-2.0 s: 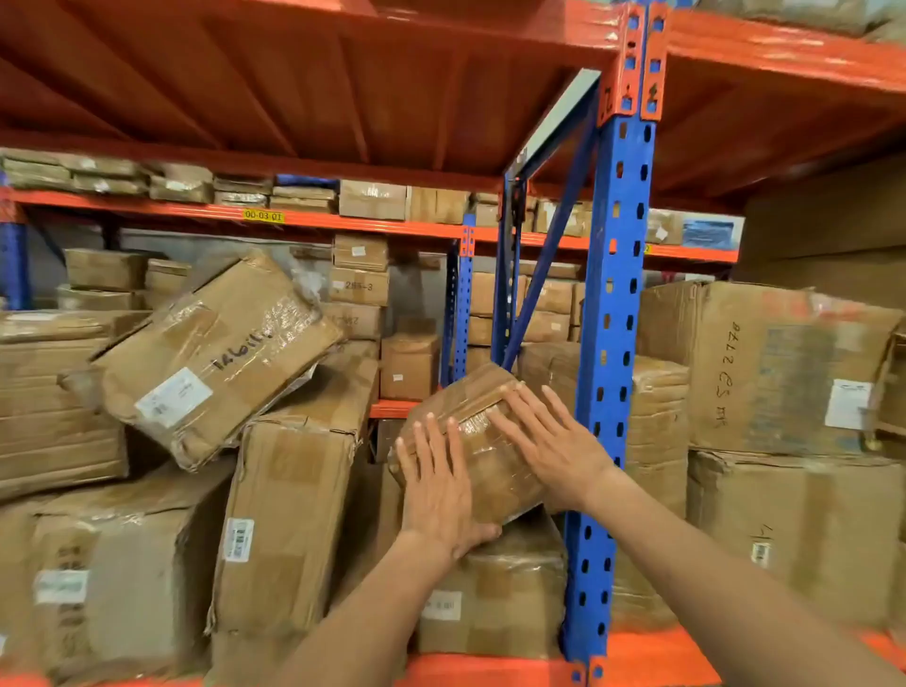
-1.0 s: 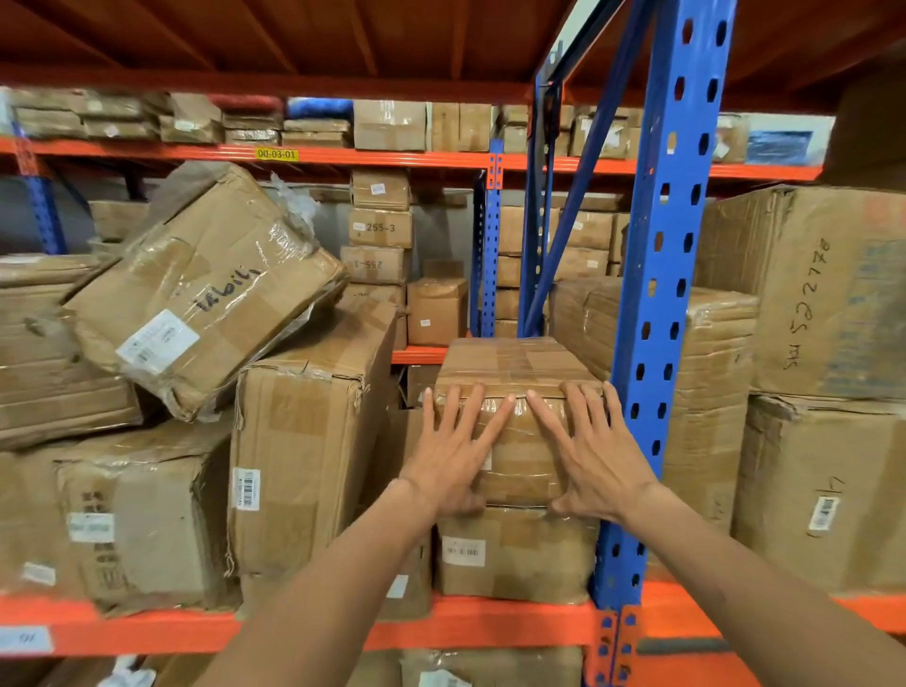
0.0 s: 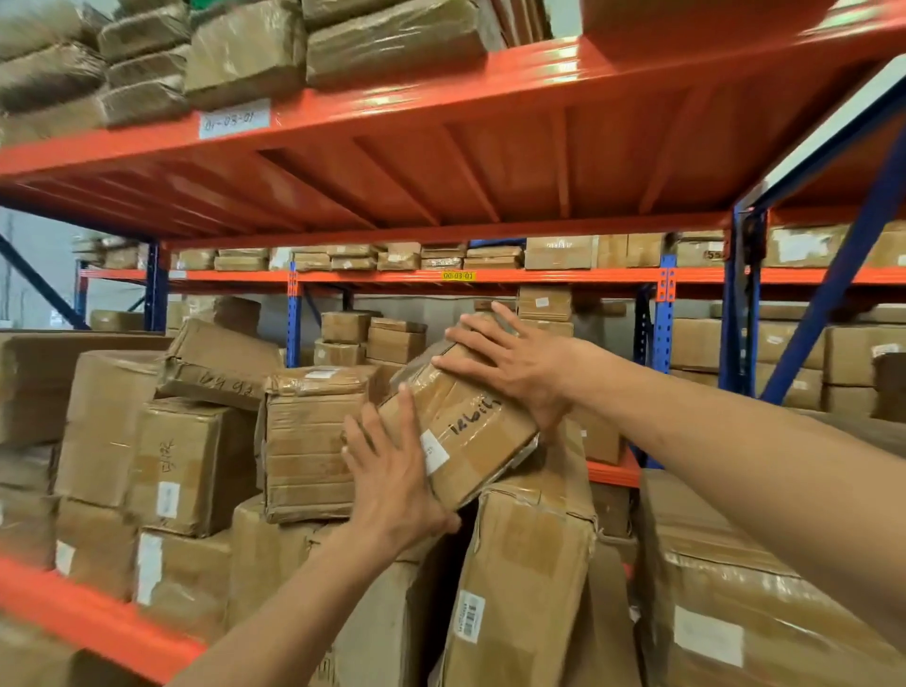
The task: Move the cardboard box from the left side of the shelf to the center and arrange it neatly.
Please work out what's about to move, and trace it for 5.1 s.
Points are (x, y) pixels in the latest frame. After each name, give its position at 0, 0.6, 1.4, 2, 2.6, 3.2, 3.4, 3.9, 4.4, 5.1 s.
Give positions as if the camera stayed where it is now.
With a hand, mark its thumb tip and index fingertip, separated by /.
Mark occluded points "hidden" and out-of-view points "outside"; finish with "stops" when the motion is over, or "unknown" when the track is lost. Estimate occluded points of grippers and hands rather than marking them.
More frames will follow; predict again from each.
cardboard box marked lebih: (464, 418) (535, 376) (765, 480) (787, 469) stops
long cardboard box with barcode: (521, 567) (521, 567) (521, 567) (512, 582) (538, 551) (510, 580) (493, 571) (311, 507) stops
creased cardboard box: (314, 442) (314, 442) (314, 442) (314, 442) (314, 442) (314, 442) (314, 442) (314, 442) (330, 443) (386, 438)
left hand: (470, 516)/(393, 382) (496, 464)/(496, 325) (710, 552)/(754, 416) (571, 618)/(434, 507) (527, 669)/(498, 540) (469, 685)/(524, 594) (492, 665)/(533, 587) (335, 475)/(252, 455) (326, 486)/(296, 472) (361, 457)/(353, 422)
right hand: (539, 442)/(435, 347) (608, 447)/(555, 308) (857, 585)/(817, 408) (584, 570)/(485, 454) (563, 614)/(567, 508) (569, 686)/(603, 616) (563, 664)/(593, 601) (364, 437)/(364, 378) (297, 450)/(292, 361) (384, 432)/(433, 368)

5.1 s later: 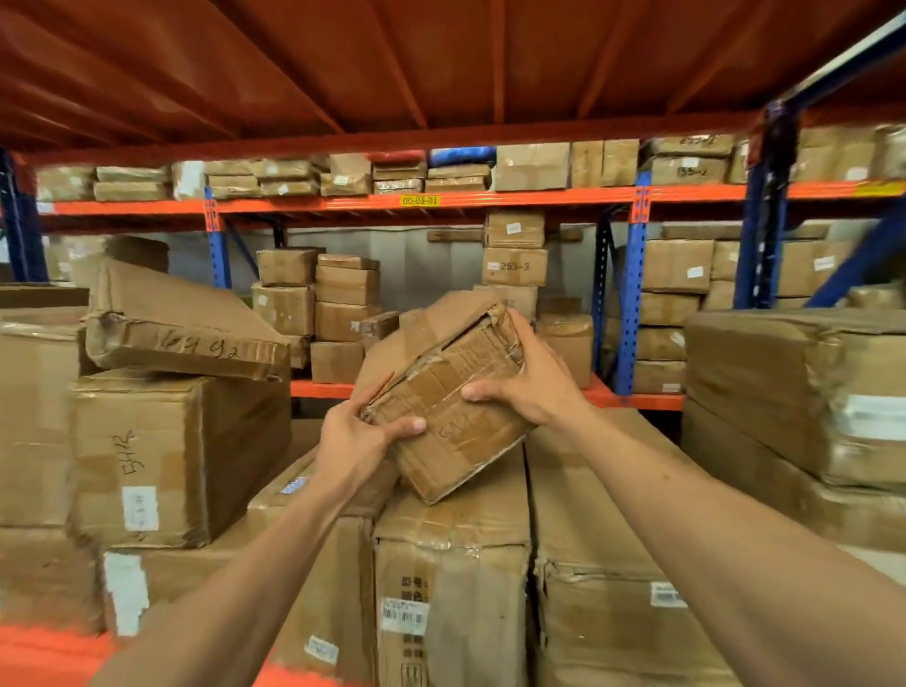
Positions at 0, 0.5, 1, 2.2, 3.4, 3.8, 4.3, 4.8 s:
creased cardboard box: (446, 397) (665, 448) (675, 460) hidden (674, 479) stops
flat cardboard box marked 6992: (184, 326) (184, 326) (184, 326) (191, 326) (578, 311) (687, 363) (674, 359) (640, 339)
left hand: (428, 425)/(396, 381) (626, 451)/(608, 382) (646, 469)/(627, 387) (192, 358)/(157, 297) (522, 323)/(509, 296) (679, 378)/(644, 334) (664, 394)/(637, 340) (503, 417)/(426, 341)
right hand: (459, 391)/(501, 304) (682, 451)/(765, 398) (685, 481)/(774, 350) (202, 371)/(270, 320) (596, 322)/(620, 295) (761, 381)/(783, 344) (745, 386)/(771, 342) (644, 355)/(672, 306)

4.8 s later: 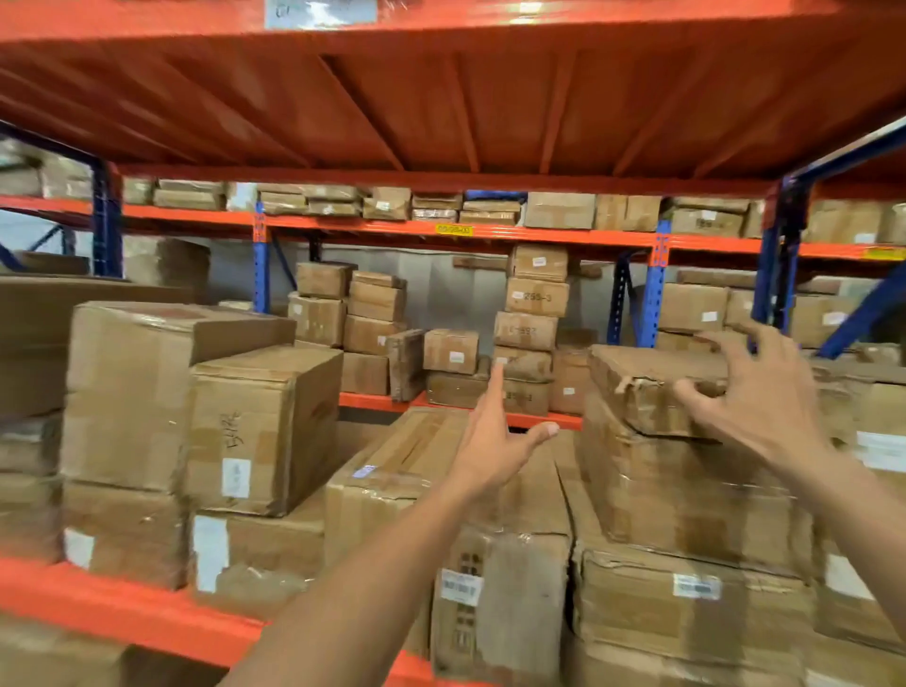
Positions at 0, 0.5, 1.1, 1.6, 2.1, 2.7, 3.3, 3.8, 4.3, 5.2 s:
cardboard box marked 5472: (262, 425) (262, 425) (271, 423) (297, 418) (315, 429) (393, 407) (541, 445) (541, 442) (532, 435) (532, 435)
left hand: (560, 422)/(495, 357) (259, 462)/(159, 429) (281, 481)/(162, 444) (258, 478)/(184, 402) (258, 457)/(197, 419) (326, 418)/(300, 358) (497, 474)/(464, 384) (501, 474)/(457, 384) (302, 395)/(247, 355) (116, 394)/(57, 396)
right hand: (677, 381)/(699, 345) (307, 419)/(316, 361) (255, 425)/(178, 370) (256, 433)/(277, 347) (269, 424)/(341, 369) (358, 405)/(422, 371) (540, 485)/(589, 472) (546, 496)/(600, 478) (375, 397)/(406, 402) (140, 368)/(169, 313)

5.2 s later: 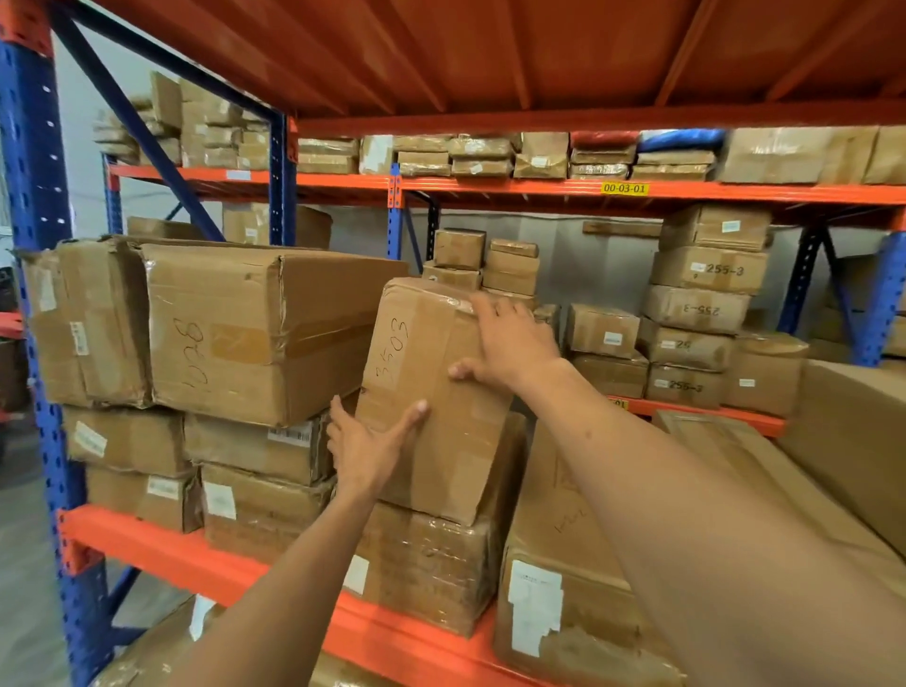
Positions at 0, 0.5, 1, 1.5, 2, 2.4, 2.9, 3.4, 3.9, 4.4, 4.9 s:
cardboard box marked 3503: (436, 399) (511, 401) (585, 456) (598, 461) (611, 465) (569, 435) stops
cardboard box marked 1028: (262, 329) (262, 329) (262, 329) (262, 329) (262, 329) (262, 329) (237, 332) (260, 311) (352, 370) (365, 410) (357, 406)
left hand: (428, 405)/(335, 397) (476, 423)/(433, 388) (544, 448)/(519, 389) (548, 451)/(525, 384) (538, 460)/(480, 360) (297, 329)/(245, 316) (209, 365)/(170, 356) (245, 344)/(205, 308) (336, 382)/(338, 306) (355, 437)/(379, 344) (359, 437)/(382, 342)
right hand: (451, 371)/(471, 298) (567, 399)/(626, 360) (641, 483)/(719, 484) (614, 474)/(631, 391) (603, 427)/(631, 378) (436, 347)/(479, 280) (187, 304)/(241, 236) (255, 288)/(325, 243) (379, 379)/(441, 381) (423, 423)/(449, 341) (417, 424)/(445, 354)

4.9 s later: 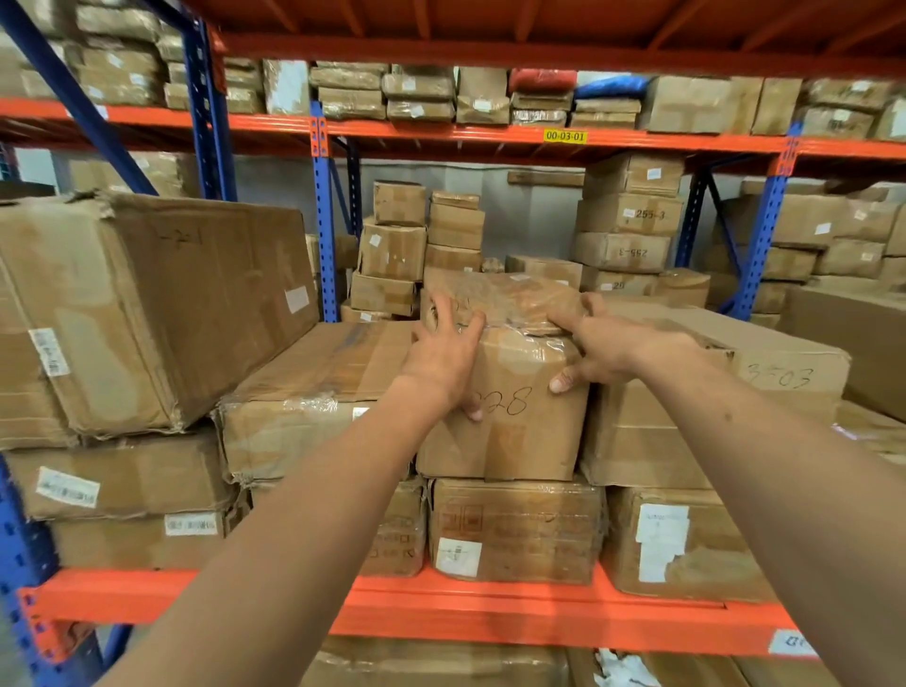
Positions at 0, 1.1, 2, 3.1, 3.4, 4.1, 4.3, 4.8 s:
cardboard box marked 1028: (503, 382) (389, 404) stops
worn cardboard box with barcode: (163, 305) (115, 300) (155, 291) (300, 336) (307, 340) (306, 334) stops
cardboard box with torn white label: (21, 371) (21, 371) (21, 371) (21, 371) (21, 371) (21, 371) (14, 320) outside
left hand: (479, 416)/(476, 309) (186, 344)/(4, 317) (188, 346)/(102, 266) (260, 372)/(236, 288) (265, 376)/(251, 312) (147, 318)/(97, 295) (80, 328)/outside (79, 385)/outside
right hand: (551, 391)/(546, 314) (114, 259)/(129, 160) (199, 249)/(221, 158) (342, 361)/(382, 296) (346, 365)/(387, 310) (262, 308)/(313, 254) (140, 294)/(183, 214) outside

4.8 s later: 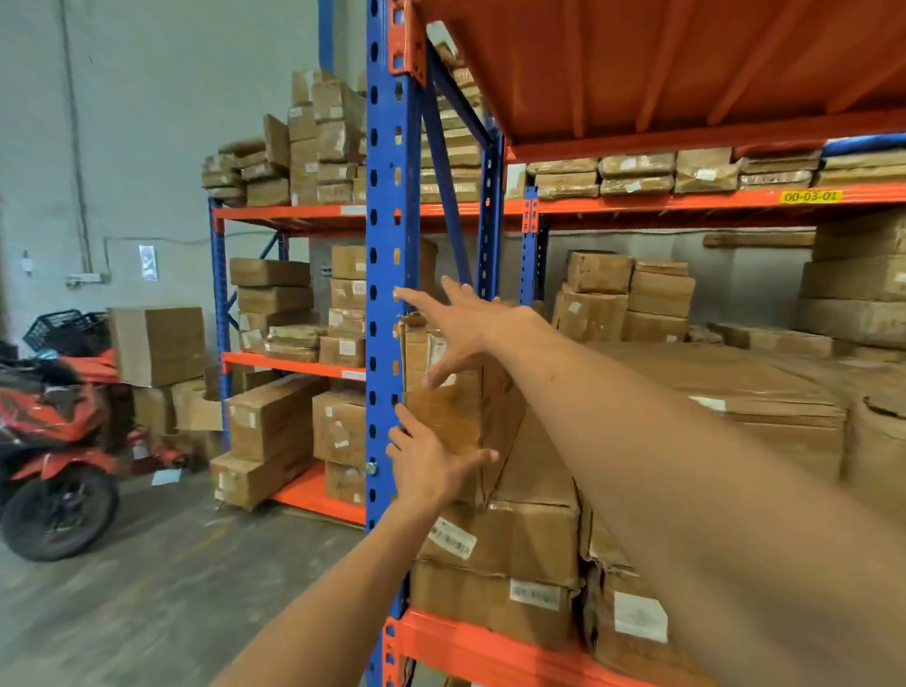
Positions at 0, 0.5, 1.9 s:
cardboard box with torn white label: (453, 397) (467, 392) (463, 446)
left hand: (497, 450)/(393, 405) (486, 466)/(445, 366) (455, 488)/(491, 410)
right hand: (428, 388)/(402, 288) (483, 396)/(495, 323) (505, 470)/(555, 433)

